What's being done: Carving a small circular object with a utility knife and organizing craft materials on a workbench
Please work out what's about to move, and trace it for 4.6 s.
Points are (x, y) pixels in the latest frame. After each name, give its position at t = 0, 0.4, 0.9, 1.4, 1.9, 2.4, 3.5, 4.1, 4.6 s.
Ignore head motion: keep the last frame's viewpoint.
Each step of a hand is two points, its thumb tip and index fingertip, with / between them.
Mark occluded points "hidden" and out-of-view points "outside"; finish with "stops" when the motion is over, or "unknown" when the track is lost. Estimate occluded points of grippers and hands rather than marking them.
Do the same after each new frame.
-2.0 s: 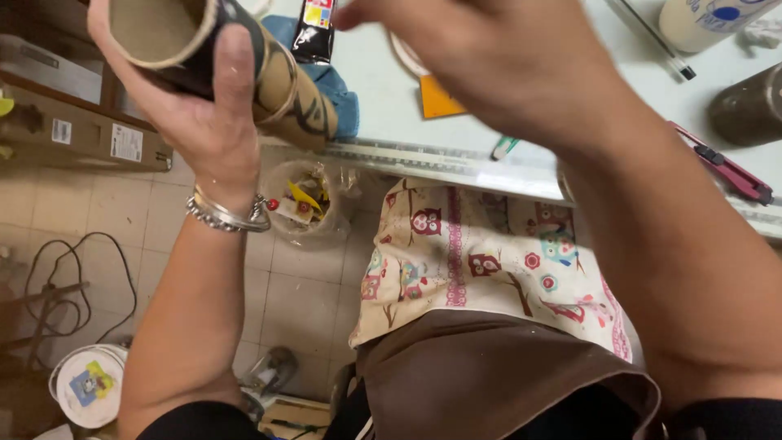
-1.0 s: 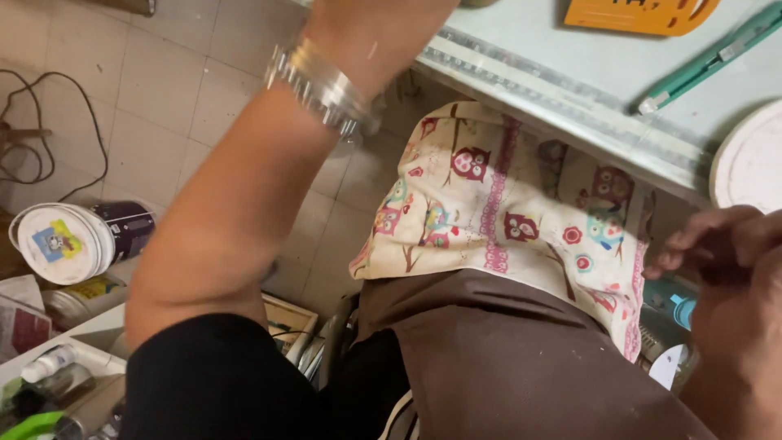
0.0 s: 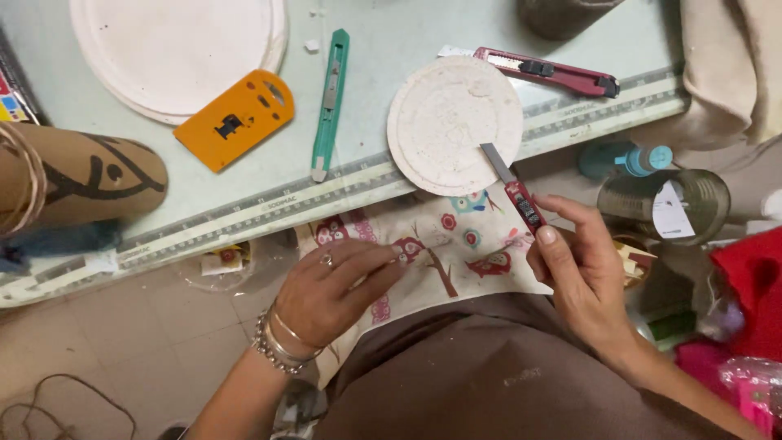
red utility knife with dark blade: (520, 202) (543, 192) (515, 203) (509, 202) (506, 204) (502, 203) (480, 207) (485, 216) (487, 203)
small white round disc: (455, 126) (447, 140) (442, 145) (441, 144) (440, 144) (439, 144) (437, 144) (435, 143) (428, 139)
left hand: (391, 270)/(395, 260) (460, 215)/(437, 139) (452, 215)/(427, 149) (452, 213)/(426, 148) (449, 215)/(422, 148) (448, 214)/(421, 148) (447, 217)/(417, 148) (451, 214)/(415, 147) (429, 210)/(406, 142)
right hand: (547, 232)/(539, 194) (565, 221)/(560, 193) (549, 227)/(539, 202) (544, 229)/(531, 205) (541, 231)/(527, 205) (536, 228)/(522, 203) (516, 232)/(499, 206) (519, 239)/(503, 212) (527, 227)/(508, 199)

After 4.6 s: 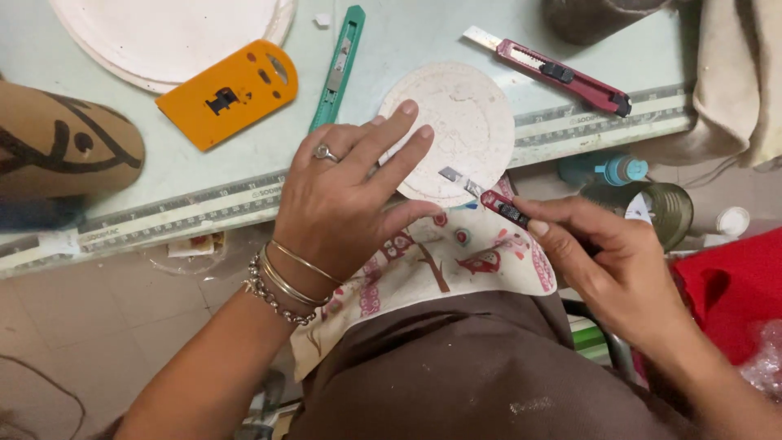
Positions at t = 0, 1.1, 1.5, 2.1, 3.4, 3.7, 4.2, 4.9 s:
red utility knife with dark blade: (500, 207) (520, 198) (520, 207) (511, 210) (501, 203) (511, 196) (508, 193) (534, 186)
left hand: (444, 209)/(426, 135) (473, 206)/(427, 141) (445, 215)/(426, 127) (450, 211)/(426, 130) (469, 202)/(422, 135) (444, 213)/(413, 135) stops
right hand: (540, 234)/(521, 203) (557, 223)/(537, 192) (559, 228)/(538, 202) (546, 236)/(526, 209) (538, 228)/(520, 198) (548, 218)/(527, 190) (551, 216)/(528, 191) (560, 216)/(557, 180)

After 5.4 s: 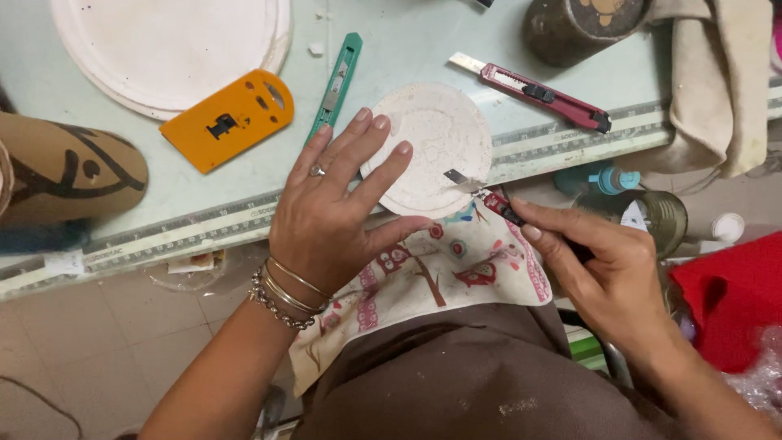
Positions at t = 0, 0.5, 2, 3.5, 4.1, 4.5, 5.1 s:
red utility knife with dark blade: (500, 207) (505, 214) (493, 217) (474, 229) (491, 211) (489, 211) (487, 225)
left hand: (435, 223)/(407, 150) (434, 222)/(408, 151) (433, 225)/(406, 150) (433, 224)/(404, 153) (422, 231)/(397, 156) (433, 227)/(397, 163) (429, 228)/(395, 165)
right hand: (531, 235)/(520, 206) (536, 238)/(525, 213) (531, 248)/(513, 219) (503, 262)/(491, 230) (521, 235)/(505, 205) (521, 241)/(507, 212) (520, 252)/(505, 224)

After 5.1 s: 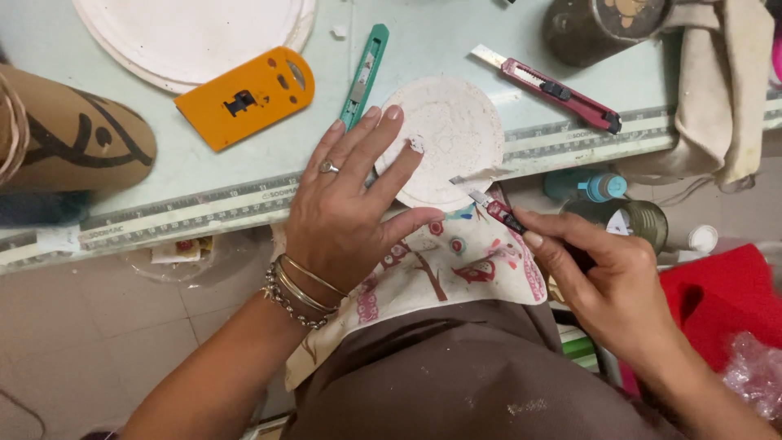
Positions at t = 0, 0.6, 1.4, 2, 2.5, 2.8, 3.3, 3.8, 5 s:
red utility knife with dark blade: (501, 214) (499, 219) (551, 192) (609, 162) (560, 181) (505, 210) (516, 196) (506, 188) (501, 200)
left hand: (447, 214)/(416, 149) (446, 212)/(415, 149) (450, 206)/(415, 147) (429, 271)/(443, 265) (403, 251)/(398, 238) (422, 206)/(407, 151) (447, 200)/(425, 140) stops
right hand: (533, 241)/(519, 214) (526, 248)/(513, 217) (571, 221)/(571, 186) (616, 199)/(611, 204) (574, 211)/(574, 206) (534, 241)/(532, 210) (539, 223)/(534, 196) (528, 214)/(524, 187) (527, 226)/(518, 199)

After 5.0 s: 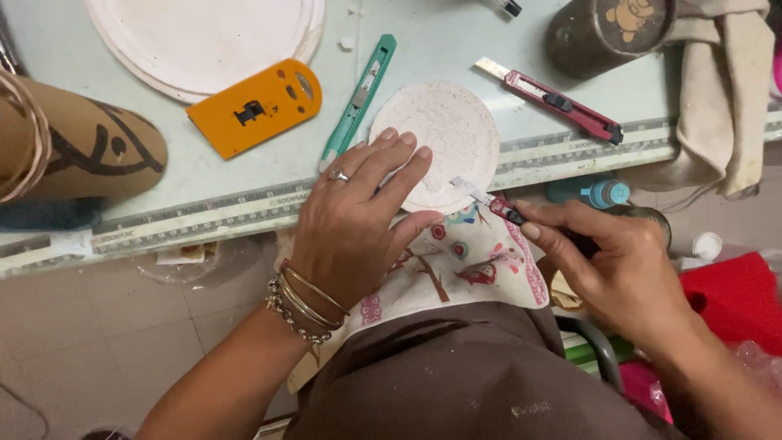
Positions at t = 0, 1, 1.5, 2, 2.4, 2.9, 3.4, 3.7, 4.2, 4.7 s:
red utility knife with dark blade: (503, 210) hidden hidden (513, 189) (522, 190) (493, 204) (493, 206) (498, 209) (491, 209) (499, 200)
left hand: (445, 213)/(427, 155) (452, 221)/(419, 171) (433, 206)/(436, 204) (429, 223)/(435, 232) (288, 266)/(292, 262) (318, 285)/(319, 292) (429, 220)/(407, 164) (428, 217)/(406, 162) (428, 219)/(407, 162) (440, 212)/(409, 167)

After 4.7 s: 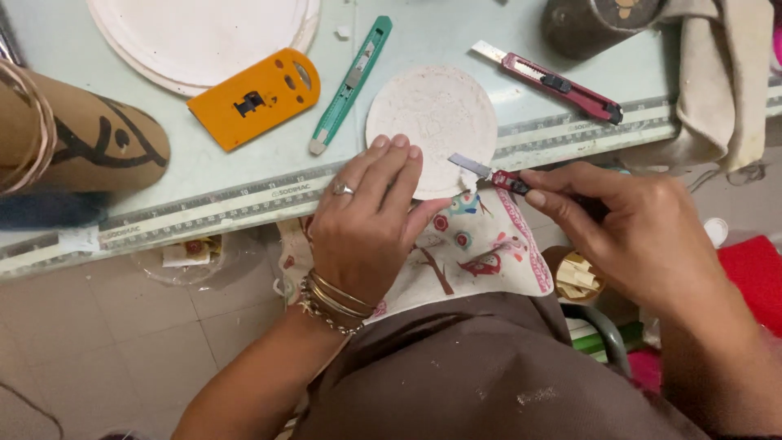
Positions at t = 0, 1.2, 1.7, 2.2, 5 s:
small white round disc: (431, 132) (432, 141) (433, 139) (434, 141) (461, 124)
left hand: (449, 196)/(417, 151) (474, 195)/(437, 163) (474, 195)/(436, 161) (474, 196)/(438, 162) (182, 316)/(176, 282)
right hand: (533, 205)/(526, 180) (532, 229)/(528, 205) (528, 228)/(521, 203) (528, 222)/(520, 204) (446, 179)/(472, 126)

